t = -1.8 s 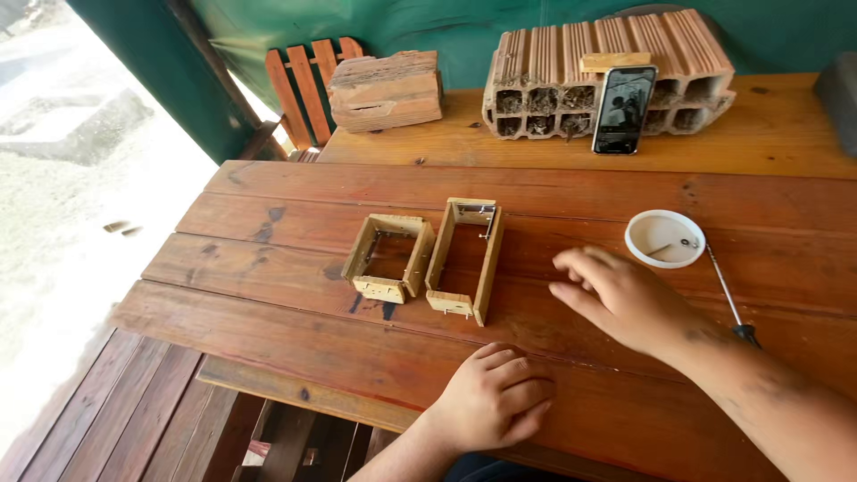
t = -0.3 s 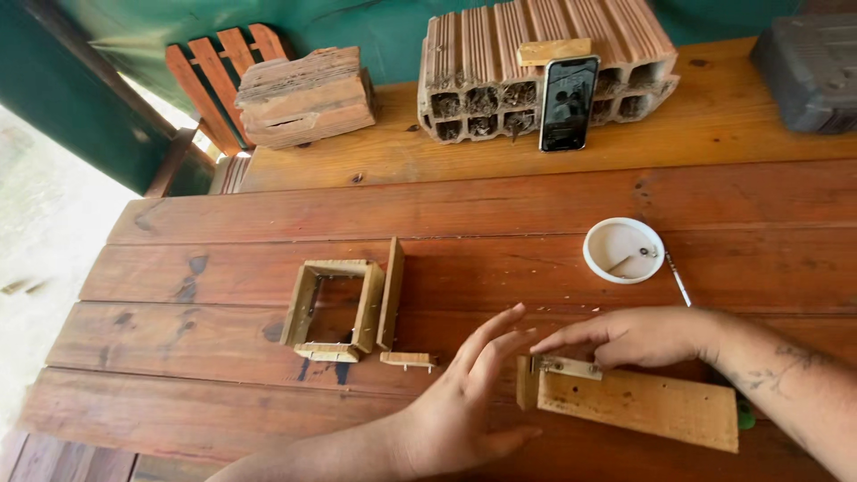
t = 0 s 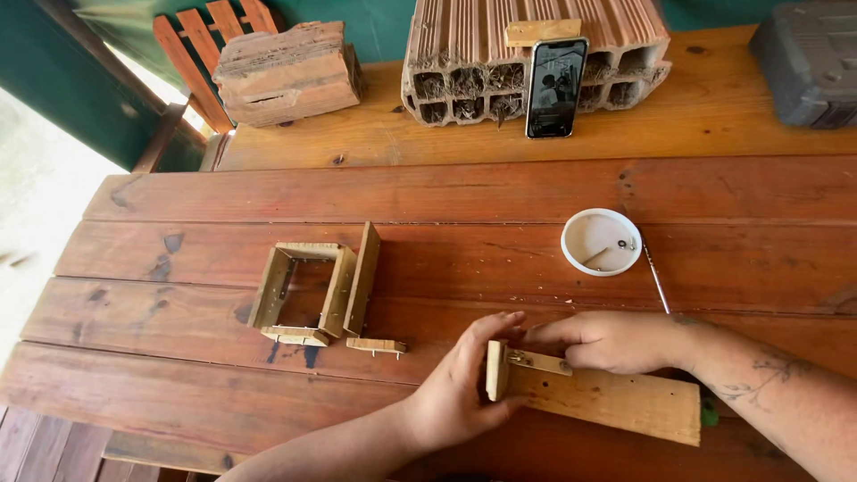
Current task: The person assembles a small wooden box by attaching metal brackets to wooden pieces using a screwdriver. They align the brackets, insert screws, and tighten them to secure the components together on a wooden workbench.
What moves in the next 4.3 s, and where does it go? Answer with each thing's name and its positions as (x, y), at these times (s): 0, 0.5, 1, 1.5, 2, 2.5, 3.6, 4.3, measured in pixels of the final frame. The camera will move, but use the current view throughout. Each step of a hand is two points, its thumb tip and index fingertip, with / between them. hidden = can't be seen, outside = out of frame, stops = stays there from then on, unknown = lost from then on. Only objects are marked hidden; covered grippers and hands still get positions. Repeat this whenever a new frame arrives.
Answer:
wooden plank with metal bracket and end block: (596, 395) (552, 366) (557, 353) (544, 364) (538, 361) (537, 375) stops
green and black screwdriver: (666, 307) (666, 307) (655, 349) (657, 359) (573, 302) (578, 281) (556, 308) (551, 323)
small metal screw: (561, 366) (522, 337) (522, 337) (522, 337) (522, 337) (522, 337) (511, 355) (506, 369)
left hand: (527, 401)/(513, 315) (502, 394)/(488, 345) (497, 380)/(482, 336) (493, 386)/(482, 334) (485, 380)/(476, 336) (487, 383)/(473, 339) (488, 388)/(482, 340) (488, 384)/(481, 340)
right hand: (569, 359)/(514, 349) (562, 344)/(537, 331) (670, 339)/(639, 328) (677, 421)/(656, 404) (592, 301)/(614, 229) (594, 256)/(625, 185) (577, 275)/(562, 258) (602, 236)/(545, 252)

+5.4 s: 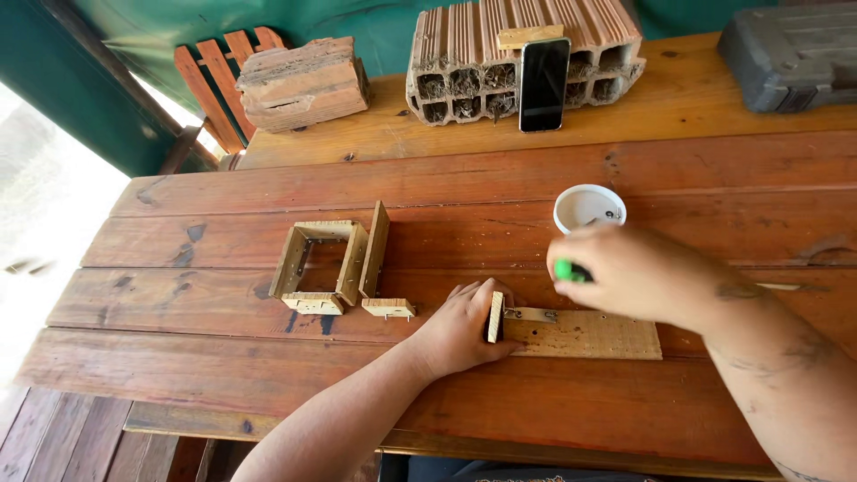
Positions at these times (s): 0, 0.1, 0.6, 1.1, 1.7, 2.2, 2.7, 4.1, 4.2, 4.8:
green and black screwdriver: (573, 272) (569, 292) (556, 303) (598, 230) (617, 191) (636, 183) (661, 217) (628, 247) (629, 247) (605, 246)
small metal screw: (549, 316) (552, 312) (566, 277) (581, 242) (591, 215) (591, 215) (591, 215) hidden hidden hidden
right hand: (564, 285)/(574, 279) (567, 304)/(580, 295) (567, 312)/(567, 308) (603, 244)/(600, 245) (601, 199)/(600, 187) (602, 187)/(604, 182) (614, 184)/(612, 181) (635, 199)/(610, 216) (633, 202)/(608, 219) (598, 202)/(604, 189)

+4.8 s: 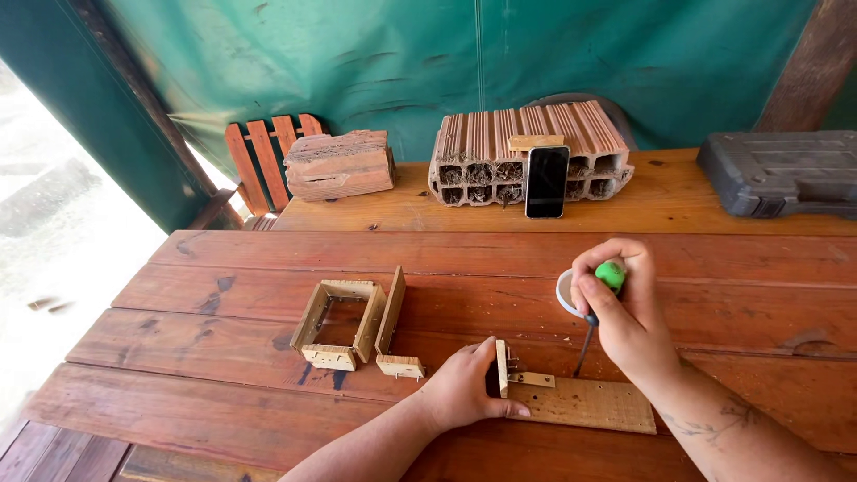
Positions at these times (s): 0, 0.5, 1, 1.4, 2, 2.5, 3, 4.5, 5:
wooden plank with metal bracket and end block: (576, 403) (565, 404) (564, 402) (560, 398) (544, 389) (547, 394) (583, 410) (559, 399) (561, 397)
green and black screwdriver: (593, 315) (566, 308) (535, 307) (509, 313) (526, 308) (525, 321) (530, 335) (542, 317) (551, 315)
left hand: (528, 414)/(505, 364) (523, 419)/(499, 349) (523, 418)/(500, 347) (525, 417)/(502, 366) (533, 422)/(508, 359) (533, 428)/(514, 341) (524, 435)/(526, 369) (537, 441)/(523, 377) (548, 445)/(525, 342)
right hand: (586, 278)/(591, 268) (588, 260)/(579, 249) (553, 263)/(529, 257) (510, 277)/(480, 273) (531, 278)/(525, 266) (517, 294)/(537, 274) (503, 314)/(515, 292) (503, 301)/(543, 274) (509, 296)/(558, 276)

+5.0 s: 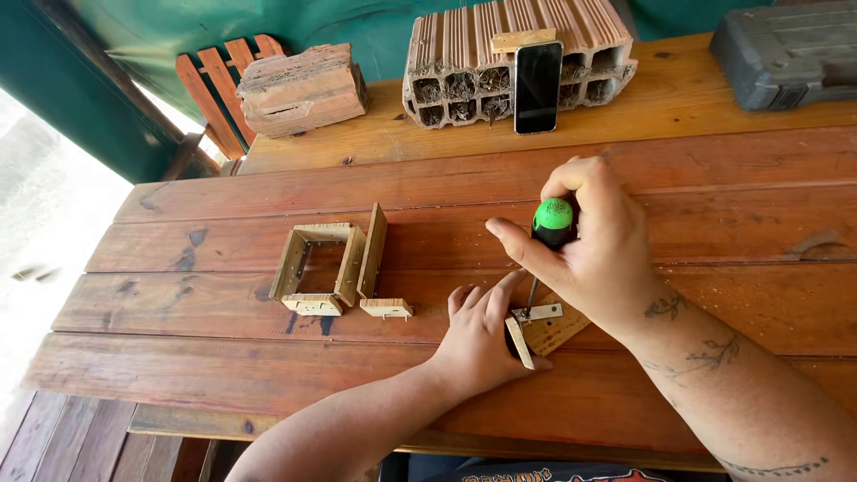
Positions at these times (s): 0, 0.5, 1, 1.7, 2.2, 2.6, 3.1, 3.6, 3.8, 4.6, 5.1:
wooden plank with metal bracket and end block: (558, 325) (579, 342) (581, 342) (584, 350) (582, 348) (582, 349) (586, 352) (579, 342) (578, 340) (570, 346) (583, 339)
green and black screwdriver: (546, 245) (559, 242) (562, 245) (566, 242) (548, 247) (538, 242) (548, 235) (522, 270) (521, 264) (527, 261) (525, 239)
left hand: (546, 372)/(520, 273) (523, 360)/(521, 306) (534, 369)/(526, 310) (530, 370)/(528, 309) (529, 371)/(526, 307) (530, 369)/(528, 310) (530, 369)/(530, 313) (532, 369)/(531, 309) (535, 369)/(527, 305) (530, 367)/(526, 307) (527, 362)/(520, 307)
right hand: (497, 228)/(554, 199) (511, 214)/(565, 195) (515, 213)/(564, 198) (575, 176)/(566, 180) (547, 193)/(540, 192) (535, 197)/(520, 183) (556, 196)/(543, 207) (516, 228)/(505, 251) (518, 229)/(511, 254) (541, 202)/(506, 213) (529, 172)/(509, 198)

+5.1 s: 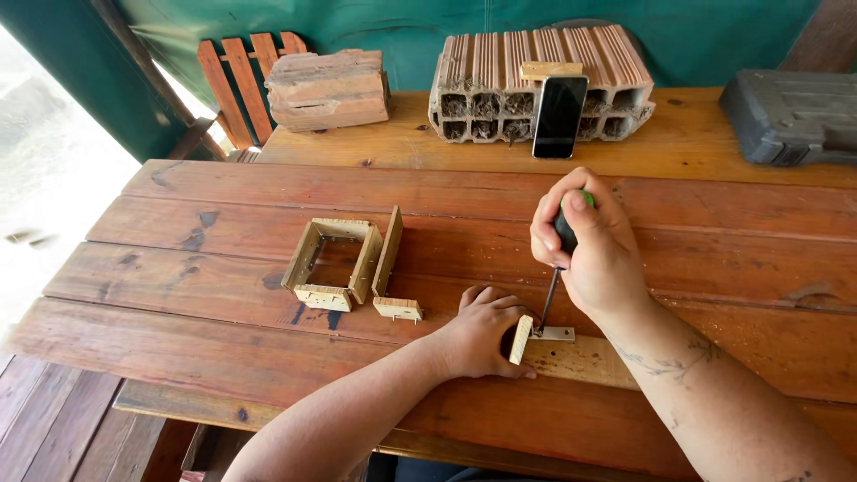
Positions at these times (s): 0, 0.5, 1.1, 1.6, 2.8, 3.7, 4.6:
green and black screwdriver: (561, 250) (564, 258) (586, 269) (573, 268) (571, 252) (576, 273) (564, 266)
right hand: (575, 188)/(547, 211) (594, 205)/(559, 228) (601, 226)/(553, 231) (583, 227)/(559, 250) (565, 213)/(558, 211) (589, 232)/(570, 231) (587, 212)/(565, 218)

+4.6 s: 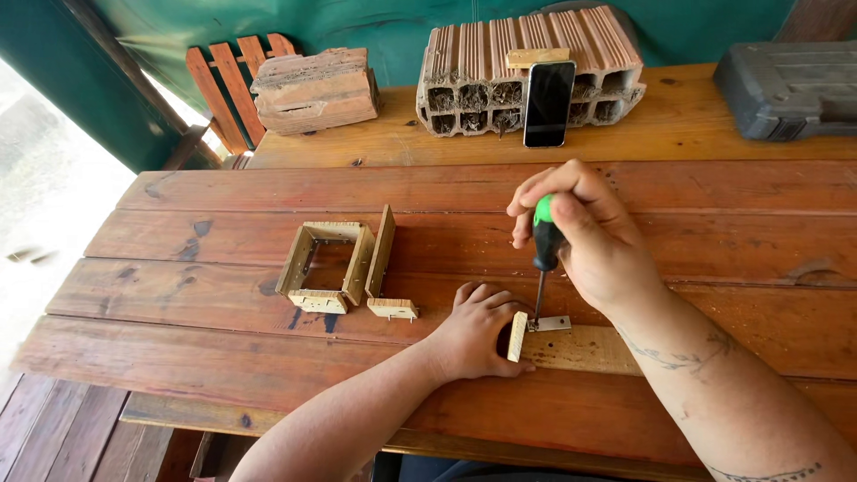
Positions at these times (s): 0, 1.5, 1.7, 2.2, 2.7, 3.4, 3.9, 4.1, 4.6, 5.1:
green and black screwdriver: (545, 258) (558, 255) (557, 258) (546, 257) (547, 256) (616, 224) (594, 231) (623, 227) (582, 262) (573, 266)
right hand: (564, 202)/(545, 209) (591, 200)/(550, 198) (595, 194)/(532, 201) (567, 193)/(522, 218) (574, 191)/(531, 216) (613, 180)/(637, 174) (637, 210)/(636, 206) (661, 193)/(660, 179) (583, 232)/(604, 210) (559, 240)/(597, 213)

